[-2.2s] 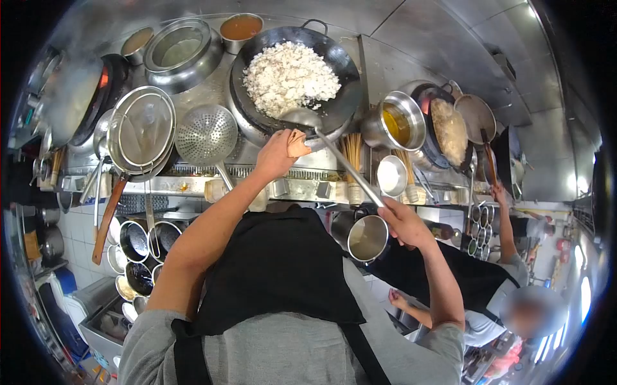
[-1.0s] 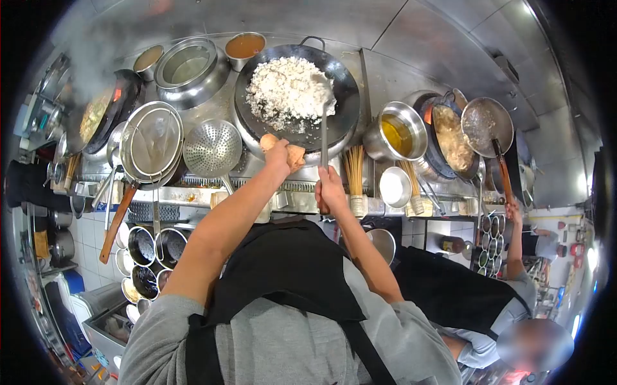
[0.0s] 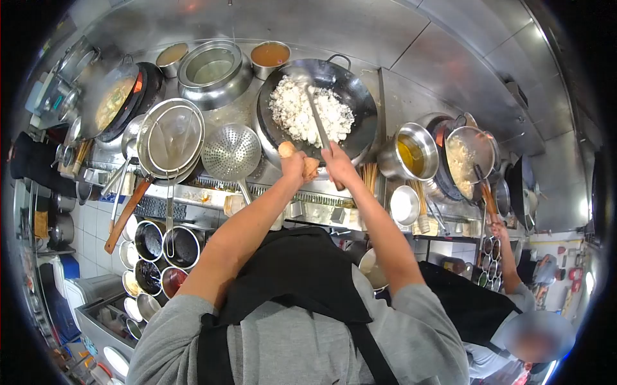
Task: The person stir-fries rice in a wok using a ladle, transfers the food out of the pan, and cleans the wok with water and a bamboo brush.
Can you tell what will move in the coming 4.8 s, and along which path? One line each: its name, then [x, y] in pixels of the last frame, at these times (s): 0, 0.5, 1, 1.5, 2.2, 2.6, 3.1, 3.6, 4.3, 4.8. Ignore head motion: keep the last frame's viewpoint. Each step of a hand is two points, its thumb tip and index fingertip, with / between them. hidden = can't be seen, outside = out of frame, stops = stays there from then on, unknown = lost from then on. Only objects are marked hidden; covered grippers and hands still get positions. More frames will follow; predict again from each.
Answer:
black wok with rice: [317, 112] [317, 112] [320, 110] [316, 127] [324, 123] [320, 112] [317, 109] [316, 108] [321, 107] [322, 107]
long steel ladle with wooden grip: [319, 126] [347, 160] [350, 183] [340, 163] [357, 169] [327, 127] [339, 111] [339, 98] [379, 73] [361, 83]
orange cloth: [301, 161] [302, 160] [302, 162] [286, 197] [295, 185] [308, 167] stops
left hand: [304, 153]/[303, 155] [303, 152]/[301, 154] [301, 151]/[300, 153] [288, 192]/[287, 190] [295, 177]/[295, 175] [307, 157]/[296, 155] [305, 149]/[309, 159] [309, 156]/[309, 160] stops
right hand: [323, 151]/[326, 149] [365, 214]/[370, 199] [383, 230]/[382, 231] [354, 211]/[361, 200] [376, 220]/[359, 217] [338, 136]/[342, 139] [399, 100]/[384, 108] [387, 78]/[374, 94] [452, 75]/[433, 83] [411, 55]/[399, 67]

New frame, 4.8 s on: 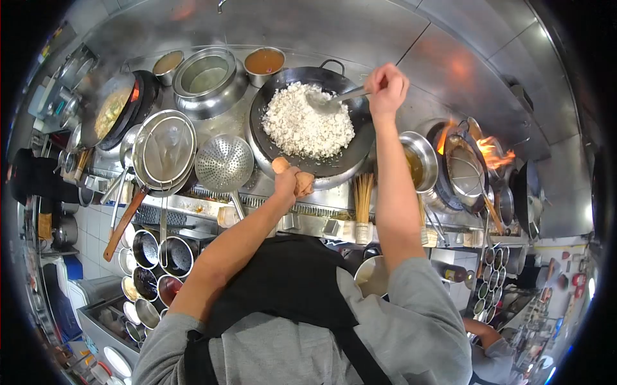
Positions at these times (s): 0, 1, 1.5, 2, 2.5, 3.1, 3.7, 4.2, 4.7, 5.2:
black wok with rice: [312, 118] [311, 121] [314, 122] [308, 135] [310, 127] [310, 125] [306, 123] [309, 123] stops
long steel ladle with wooden grip: [343, 97] [369, 143] [318, 138] [327, 166] [322, 116] [450, 83] [300, 130] [321, 122] [342, 95] [346, 82]
orange cloth: [298, 178] [299, 176] [296, 178] [288, 199] [284, 196] [296, 176] stops
left hand: [298, 169]/[299, 171] [296, 166]/[297, 171] [299, 165]/[300, 169] [290, 188]/[294, 191] [285, 191]/[287, 193] [295, 164]/[299, 168] stops
right hand: [399, 62]/[386, 77] [433, 119]/[422, 140] [371, 112]/[354, 127] [396, 140]/[374, 154] [371, 46]/[358, 69] unknown

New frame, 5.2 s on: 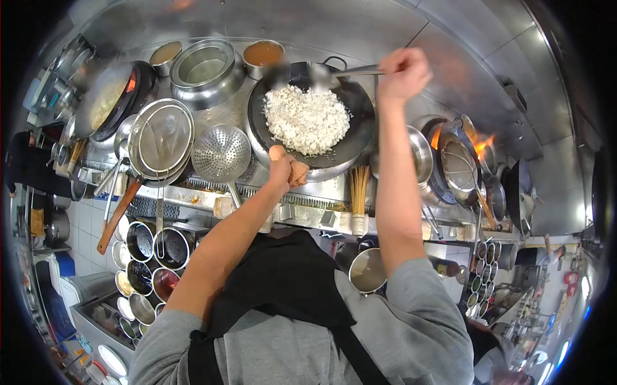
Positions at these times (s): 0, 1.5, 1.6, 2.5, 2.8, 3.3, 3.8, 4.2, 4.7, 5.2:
black wok with rice: [312, 114] [308, 126] [301, 145] [308, 115] [305, 113] [312, 112] stops
long steel ladle with wooden grip: [352, 72] [336, 152] [345, 143] [433, 58] [321, 117] [342, 105] [354, 95] [375, 102] [367, 85] [351, 128]
orange cloth: [293, 167] [278, 201] [272, 227] [295, 166] [289, 170] [278, 201] [302, 171] [309, 172] [306, 179] [272, 197]
left hand: [293, 157]/[295, 159] [271, 194]/[276, 198] [274, 214]/[281, 215] [294, 155]/[296, 159] [291, 157]/[295, 164] [292, 218]/[281, 184] [297, 180]/[297, 165] [304, 178]/[303, 166] [313, 182]/[305, 166] [274, 181]/[276, 183]
right hand: [407, 52]/[395, 61] [351, 135]/[355, 145] [378, 117]/[382, 125] unknown

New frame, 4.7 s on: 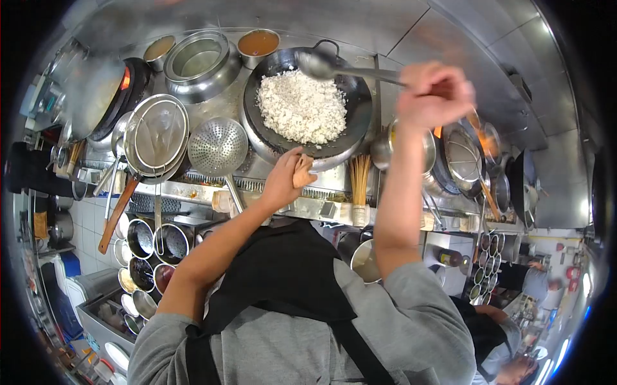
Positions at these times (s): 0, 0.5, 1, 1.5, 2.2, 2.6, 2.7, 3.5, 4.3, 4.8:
black wok with rice: [308, 100] [308, 100] [309, 104] [303, 129] [299, 115] [304, 103] stops
long steel ladle with wooden grip: [362, 72] [347, 117] [337, 140] [308, 147] [336, 129] [387, 84] [323, 110] [312, 98] [310, 89] [334, 122]
orange cloth: [303, 171] [269, 190] [292, 159] [273, 206] [288, 168] [292, 156] stops
left hand: [310, 174]/[302, 158] [270, 173]/[273, 175] [289, 148]/[292, 151] [275, 196]/[276, 200] [286, 156]/[288, 161] [291, 144]/[293, 149] stops
right hand: [466, 85]/[432, 85] [413, 111]/[415, 121] [372, 101]/[377, 116] [321, 149]/[324, 160] [463, 45]/[434, 70] [516, 90]/[500, 97] [388, 98]/[372, 109] [350, 81]/[346, 86] [345, 59]/[338, 71] [415, 119]/[391, 131]

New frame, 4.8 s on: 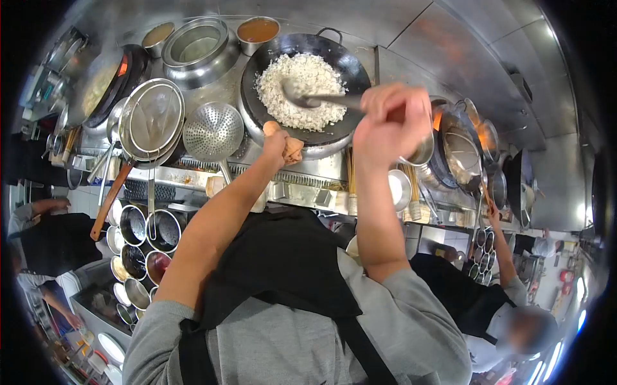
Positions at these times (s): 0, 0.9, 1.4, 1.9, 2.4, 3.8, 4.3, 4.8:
black wok with rice: [306, 88] [299, 115] [304, 104] [305, 86] [304, 86] [308, 88] [302, 103] [299, 115]
long steel ladle with wooden grip: [333, 99] [322, 116] [344, 69] [406, 63] [307, 76] [329, 120] [333, 115] [327, 105]
orange cloth: [288, 144] [269, 194] [275, 182] [288, 144] [287, 145] [285, 144] [297, 160] [289, 189]
left hand: [287, 132]/[288, 135] [275, 188]/[277, 191] [274, 170]/[277, 173] [288, 133]/[291, 137] [288, 134]/[289, 137] [285, 131]/[288, 135] [293, 144]/[302, 148] [286, 171]/[293, 175]
right hand: [417, 98]/[392, 110] [363, 117]/[354, 122] [433, 17]/[411, 38] [557, 126]/[541, 141] [366, 61]/[351, 71] [378, 148]/[366, 150] [427, 83]/[405, 99] [382, 47]/[368, 72]

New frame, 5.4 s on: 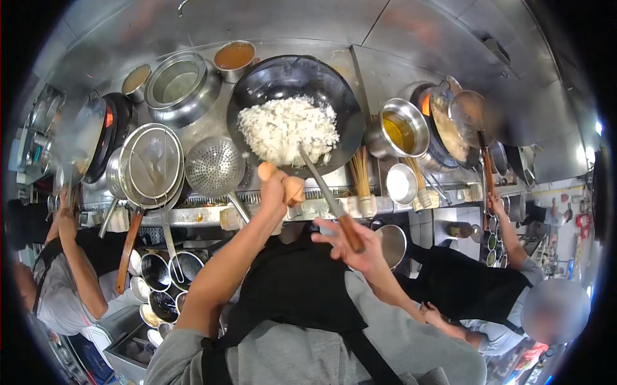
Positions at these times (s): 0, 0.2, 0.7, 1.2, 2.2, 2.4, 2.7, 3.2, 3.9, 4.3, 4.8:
long steel ladle with wooden grip: [323, 187] [315, 159] [327, 154] [321, 161] [321, 161] [321, 161] [321, 161] [318, 154] [340, 163] [358, 170] [350, 180]
orange cloth: [287, 186] [286, 172] [280, 164] [267, 158] [330, 242] [310, 261] [315, 245] [300, 183] [294, 167] [295, 170] [283, 195]
left hand: [284, 174]/[287, 177] [283, 162]/[287, 165] [280, 151]/[288, 164] [270, 147]/[272, 158] [328, 236]/[319, 230] [288, 261]/[288, 241] [278, 226]/[300, 217] [316, 192]/[304, 173] [292, 174]/[289, 160] [290, 176]/[289, 161] [294, 201]/[278, 188]
right hand: [354, 219]/[332, 209] [333, 185]/[320, 188] [337, 198]/[343, 195] [345, 260]/[350, 264] [332, 259]/[332, 237] [314, 275]/[307, 253] [335, 251]/[331, 230] [335, 199]/[344, 179] [366, 208]/[368, 201] [394, 220]/[393, 214] [395, 229]/[390, 224]

